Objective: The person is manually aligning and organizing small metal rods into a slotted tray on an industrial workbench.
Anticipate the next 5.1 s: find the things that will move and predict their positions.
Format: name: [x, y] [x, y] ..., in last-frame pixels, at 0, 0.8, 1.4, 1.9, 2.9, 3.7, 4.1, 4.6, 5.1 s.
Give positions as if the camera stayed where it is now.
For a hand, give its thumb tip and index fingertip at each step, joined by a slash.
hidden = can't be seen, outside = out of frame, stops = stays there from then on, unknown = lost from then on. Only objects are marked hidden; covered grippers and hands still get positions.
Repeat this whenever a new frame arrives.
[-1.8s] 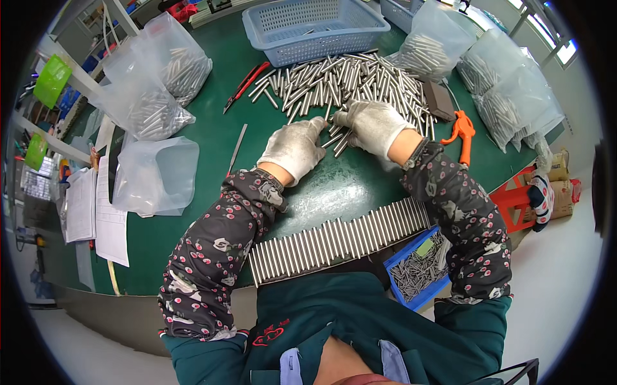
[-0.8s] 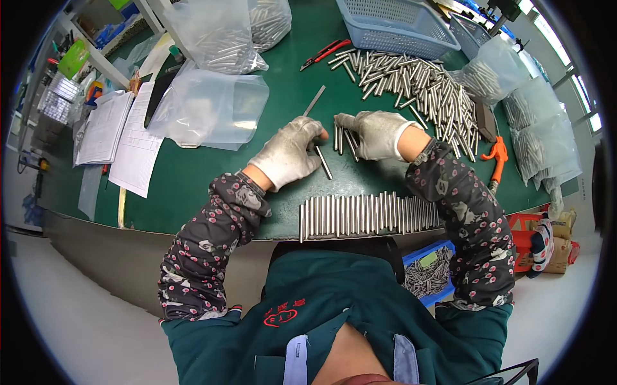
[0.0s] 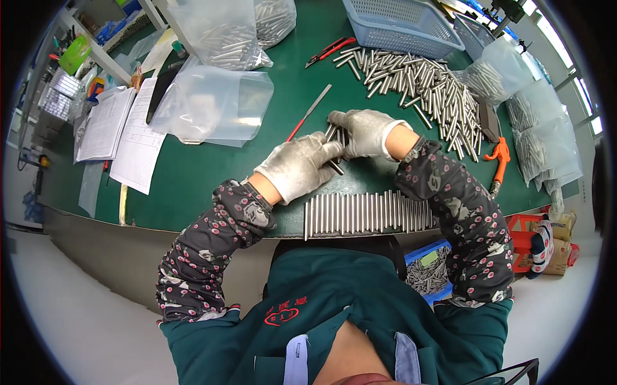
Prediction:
red-handled metal file: [308, 114] [308, 114] [293, 106] [286, 134] stops
small handful of metal rods: [336, 138] [331, 139] [318, 138] [288, 176] [297, 209] [291, 211] hidden hidden hidden
single metal rod: [333, 164] [298, 148] hidden hidden hidden hidden hidden hidden hidden
large batch of metal rods: [342, 214] [342, 214] [342, 214] [342, 214] [342, 214] [342, 214] [342, 214] [357, 209] [331, 208]
left hand: [328, 174]/[335, 155] [281, 152]/[281, 144] [306, 151]/[302, 122] [277, 187]/[278, 154] [291, 232]/[289, 190] [293, 145]/[289, 113] [310, 244]/[300, 186] [321, 248]/[326, 186] [392, 230]/[395, 178]
right hand: [342, 154]/[331, 122] [339, 167]/[327, 121] [329, 162]/[317, 127] [300, 177]/[289, 164] [316, 182]/[311, 173] [407, 244]/[411, 236] [404, 250]/[407, 242] [429, 235]/[460, 208] [430, 236]/[458, 206]

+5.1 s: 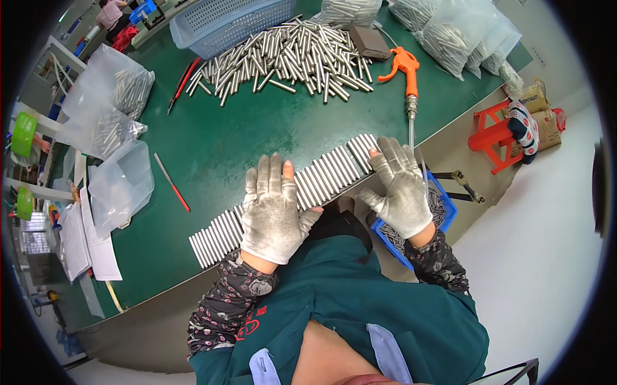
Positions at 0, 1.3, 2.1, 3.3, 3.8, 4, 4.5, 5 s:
orange air blow gun: [406, 64] [406, 64] [406, 64] [461, 68] [417, 227] [437, 214] [425, 236] [426, 242]
large batch of metal rods: [241, 222] [246, 221] [278, 206] [323, 193] stops
left hand: [315, 211]/[284, 161] [350, 222]/[337, 166] [274, 255]/[243, 197] [254, 224]/[217, 153] [368, 198]/[363, 183] [380, 168]/[404, 107] [349, 210]/[379, 136] [349, 206]/[375, 135]
right hand: [361, 195]/[375, 148] [367, 196]/[376, 155] [367, 191]/[377, 154] [451, 112]/[447, 108] [410, 267]/[382, 234] [416, 240]/[405, 226] [408, 256]/[409, 248] [410, 258]/[409, 258]

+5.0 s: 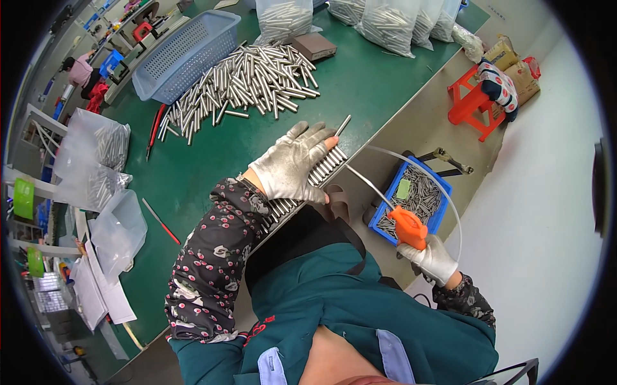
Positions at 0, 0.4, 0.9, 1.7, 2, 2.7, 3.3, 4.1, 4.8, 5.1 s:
orange air blow gun: [409, 227] [414, 222] [415, 213] [411, 221] [399, 233] [401, 231] [387, 244] [380, 250] [366, 257] [369, 252]
single metal rod: [342, 126] [342, 126] [348, 139] hidden hidden hidden hidden hidden hidden hidden
left hand: [324, 210]/[333, 136] [329, 195]/[334, 135] [335, 138]/[340, 131] [334, 199]/[339, 137] [334, 198]/[340, 137] [335, 195]/[341, 135] [296, 235]/[296, 158] [297, 233]/[298, 157] [267, 264]/[265, 189] [268, 263]/[265, 187]
right hand: [400, 247]/[401, 246] [402, 241]/[399, 241] [401, 235]/[396, 234] [399, 242]/[399, 245] [390, 254]/[391, 251] [389, 254]/[389, 246] [380, 265]/[381, 256] [373, 272]/[374, 259] [366, 277]/[363, 260] [368, 273]/[367, 261]

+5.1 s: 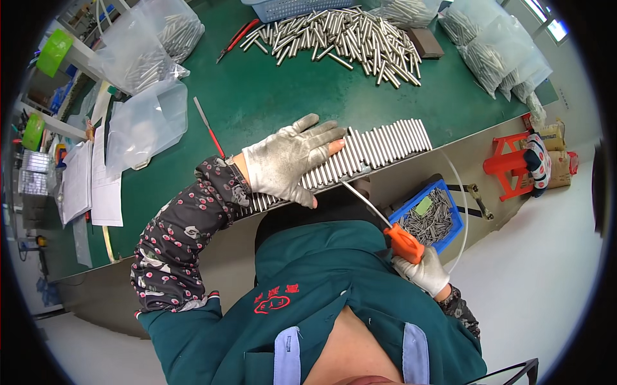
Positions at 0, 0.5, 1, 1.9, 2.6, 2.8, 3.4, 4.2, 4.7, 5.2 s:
orange air blow gun: [405, 244] [395, 246] [389, 234] [376, 238] [363, 247] [361, 246] [373, 237] [402, 221] [408, 228] [484, 87]
left hand: [315, 214]/[348, 139] [316, 215]/[345, 138] [276, 234]/[294, 159] unknown
right hand: [392, 263]/[392, 252] [387, 264]/[388, 246] [385, 253]/[384, 236] [377, 253]/[377, 242] [368, 258]/[366, 244] [368, 258]/[364, 245] [377, 251]/[373, 236] [395, 244]/[394, 228] [401, 250]/[402, 233] [474, 100]/[473, 111]

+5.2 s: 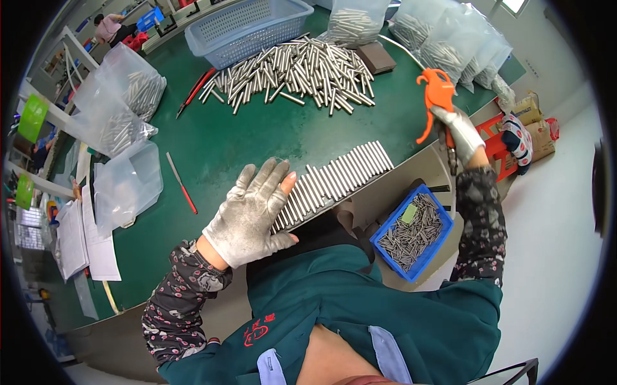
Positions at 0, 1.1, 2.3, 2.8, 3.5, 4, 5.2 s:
orange air blow gun: [439, 91] [415, 85] stops
large batch of metal rods: [285, 209] [276, 211] [251, 228] [244, 231] [243, 229] [242, 233] [244, 280]
left hand: [293, 241]/[291, 175] [315, 227]/[315, 174] [255, 274]/[233, 232] [216, 266]/[194, 246] [212, 257]/[199, 252] [236, 265]/[208, 251] [213, 268]/[251, 244]
right hand: [431, 107]/[433, 117] [425, 86]/[426, 81] [284, 275]/[268, 231] [306, 242]/[299, 212] [248, 226]/[246, 189] [243, 225]/[237, 204] [244, 290]/[231, 270]

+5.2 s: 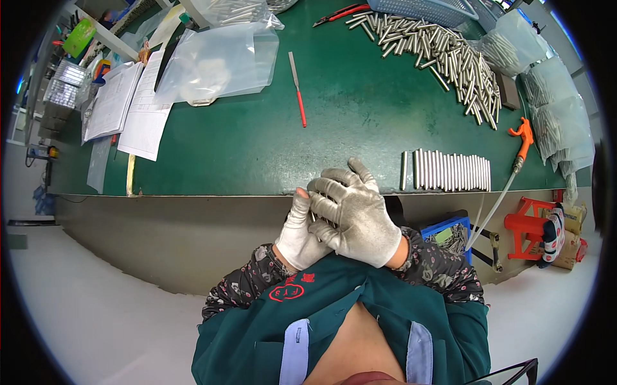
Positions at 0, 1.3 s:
large batch of metal rods: [317, 218] [330, 136]
left hand: [295, 189]/[337, 183] [353, 160]/[351, 121]
right hand: [314, 228]/[310, 201] [344, 148]/[346, 130]

